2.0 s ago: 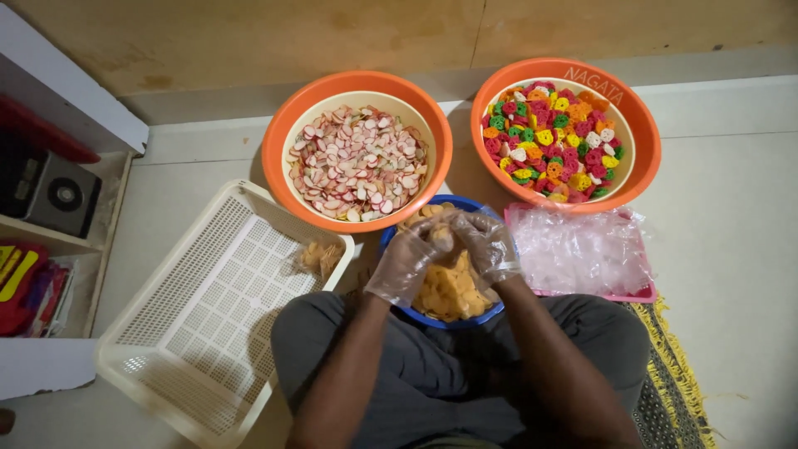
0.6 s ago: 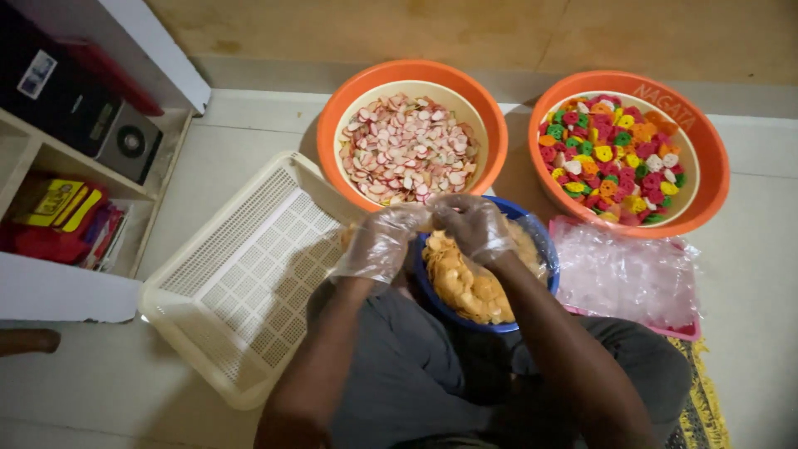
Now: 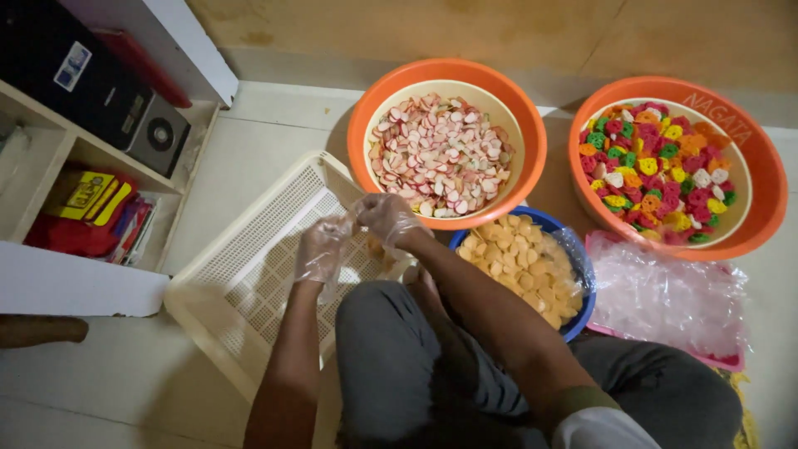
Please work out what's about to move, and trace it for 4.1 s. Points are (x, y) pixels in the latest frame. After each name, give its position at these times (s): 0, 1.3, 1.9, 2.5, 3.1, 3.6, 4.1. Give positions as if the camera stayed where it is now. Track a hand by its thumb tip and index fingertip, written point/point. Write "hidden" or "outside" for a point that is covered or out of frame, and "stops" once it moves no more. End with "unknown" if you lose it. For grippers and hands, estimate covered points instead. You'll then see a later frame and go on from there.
clear plastic bag of tan crackers: (363, 239) (369, 236) (386, 238) stops
clear plastic bag for crackers: (570, 261) (570, 261) (569, 259) (568, 256) (562, 247) (546, 248) (551, 246)
left hand: (351, 235)/(349, 231) (345, 226)/(346, 227) (492, 209)/(486, 205) (539, 259)/(535, 257) (526, 252)/(514, 241) (519, 238)/(514, 241) (512, 227)/(513, 236)
right hand: (349, 217)/(351, 219) (394, 219)/(396, 203) (547, 229)/(548, 219) (591, 216)/(591, 240) (585, 233)/(603, 207) (579, 237)/(584, 225) (592, 249)/(587, 252)

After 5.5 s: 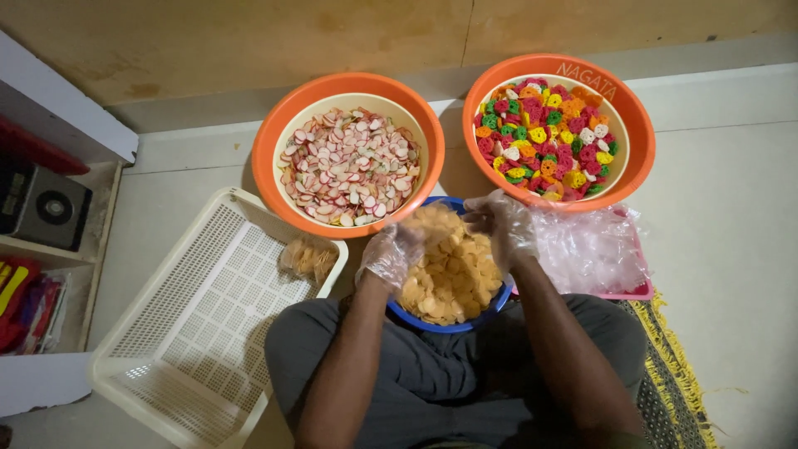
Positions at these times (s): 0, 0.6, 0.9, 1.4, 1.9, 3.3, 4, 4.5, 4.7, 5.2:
clear plastic bag for crackers: (431, 224) (419, 224) (415, 225) (414, 226) (415, 227) (420, 231) (415, 233) (403, 229) stops
left hand: (391, 225)/(404, 228) (395, 226)/(400, 233) (395, 226)/(399, 234) (394, 226)/(398, 233) (393, 226)/(397, 233) (404, 228)/(407, 234) (396, 220)/(396, 228) (378, 220)/(384, 232) (381, 222)/(389, 230) (384, 220)/(395, 229)
right hand: (478, 205)/(474, 203) (426, 239)/(443, 221) (432, 241)/(440, 247) (432, 247)/(443, 250) (447, 238)/(459, 242) (433, 217)/(440, 219) (427, 234)/(425, 229) (413, 314)/(409, 292) (411, 304)/(408, 286) (412, 285)/(423, 267)

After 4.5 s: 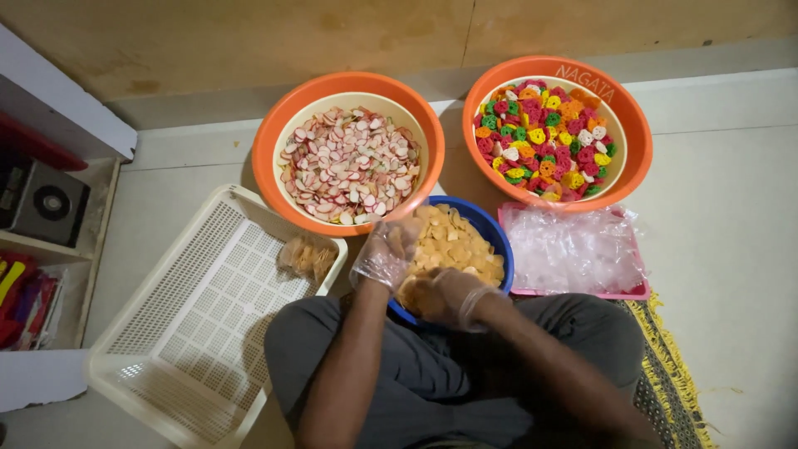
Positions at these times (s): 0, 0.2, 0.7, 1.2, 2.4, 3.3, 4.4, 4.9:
clear plastic bag for crackers: (404, 228) (403, 228) (406, 230) (407, 229) (408, 230) (416, 234) stops
left hand: (379, 220)/(385, 231) (381, 221)/(390, 229) (385, 220)/(395, 229) (382, 226)/(393, 234) (383, 223)/(392, 235) (384, 223)/(403, 232) (398, 220)/(409, 238) (395, 222)/(403, 237)
right hand: (414, 314)/(410, 292) (412, 303)/(408, 285) (412, 284)/(424, 267) (436, 276)/(447, 278) (440, 272)/(448, 275) (430, 216)/(431, 203) (440, 209)/(437, 196) (460, 191)/(455, 165)

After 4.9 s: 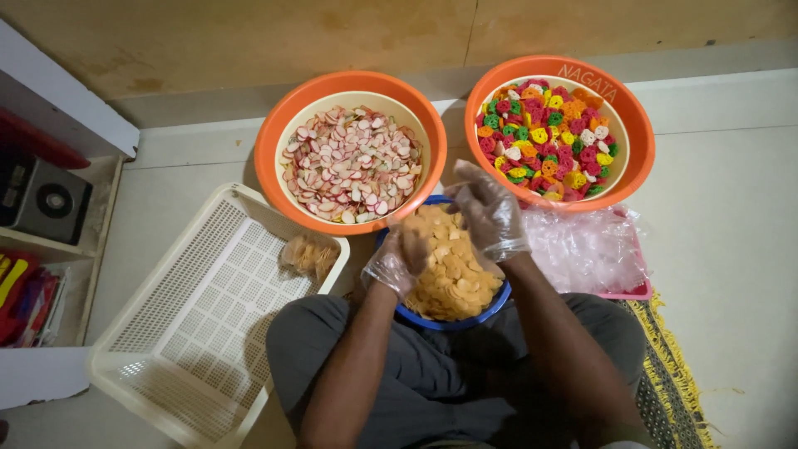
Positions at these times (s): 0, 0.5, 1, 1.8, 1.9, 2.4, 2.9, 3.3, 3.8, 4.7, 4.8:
left hand: (396, 222)/(404, 237) (391, 224)/(399, 224) (378, 222)/(389, 228) (376, 217)/(390, 225) (377, 218)/(389, 226) (384, 222)/(391, 226) (384, 225)/(399, 234) (379, 222)/(404, 237) (400, 214)/(399, 230) (393, 218)/(406, 224) (392, 213)/(409, 214)
right hand: (461, 191)/(456, 165) (399, 281)/(416, 257) (388, 264)/(406, 269) (418, 281)/(418, 271) (422, 265)/(425, 254) (459, 231)/(462, 217) (435, 208)/(441, 195) (437, 214)/(433, 201) (435, 224)/(434, 219) (443, 239)/(441, 227) (432, 261)/(434, 238)

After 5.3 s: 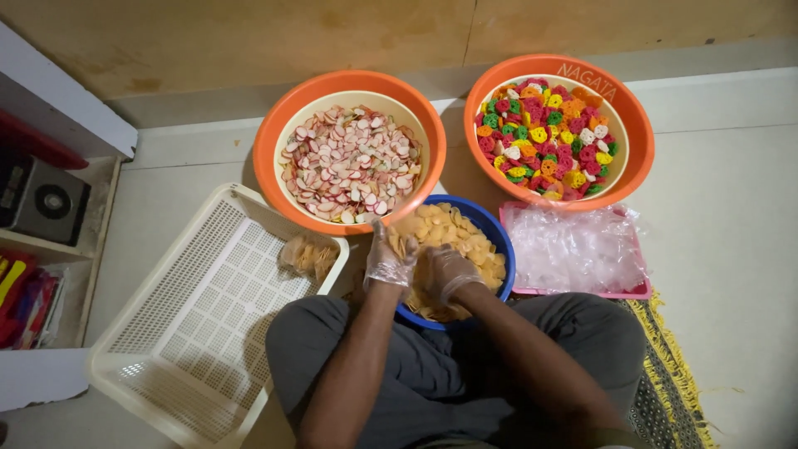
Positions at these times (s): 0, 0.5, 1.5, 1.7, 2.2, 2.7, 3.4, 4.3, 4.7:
clear plastic bag for crackers: (404, 233) (405, 233) (413, 232) (412, 232) (416, 234) (415, 234) (424, 231) (423, 226) (416, 226)
left hand: (383, 220)/(398, 225) (380, 223)/(398, 223) (378, 227)/(391, 241) (378, 221)/(395, 235) (385, 215)/(397, 235) (392, 226)/(402, 234) (402, 217)/(420, 226) (400, 218)/(407, 223) (390, 209)/(396, 231)
right hand: (416, 280)/(427, 263) (443, 262)/(441, 258) (435, 215)/(441, 202) (430, 223)/(434, 215) (437, 215)/(440, 211) (431, 216)/(431, 210) (449, 194)/(439, 190) (434, 280)/(443, 277) (436, 279)/(454, 274)

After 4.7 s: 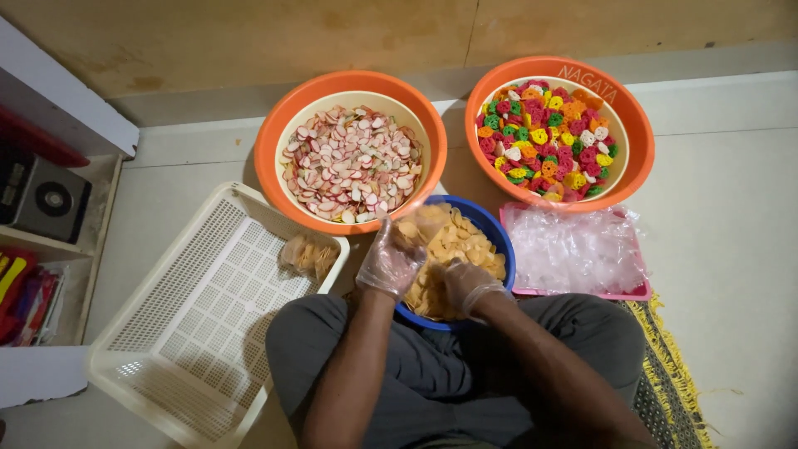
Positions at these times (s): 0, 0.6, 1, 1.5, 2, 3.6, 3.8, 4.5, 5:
left hand: (389, 210)/(396, 232) (387, 217)/(395, 243) (385, 214)/(402, 225) (384, 214)/(402, 223) (395, 217)/(411, 226) (424, 233)/(437, 222) (400, 215)/(422, 222) (405, 220)/(412, 229) (399, 222)/(401, 215)
right hand: (435, 280)/(453, 275) (449, 274)/(448, 263) (447, 249)/(445, 239) (456, 228)/(454, 217) (446, 192)/(450, 178) (436, 206)/(448, 232) (435, 215)/(437, 225) (459, 198)/(453, 203) (420, 253)/(430, 219)

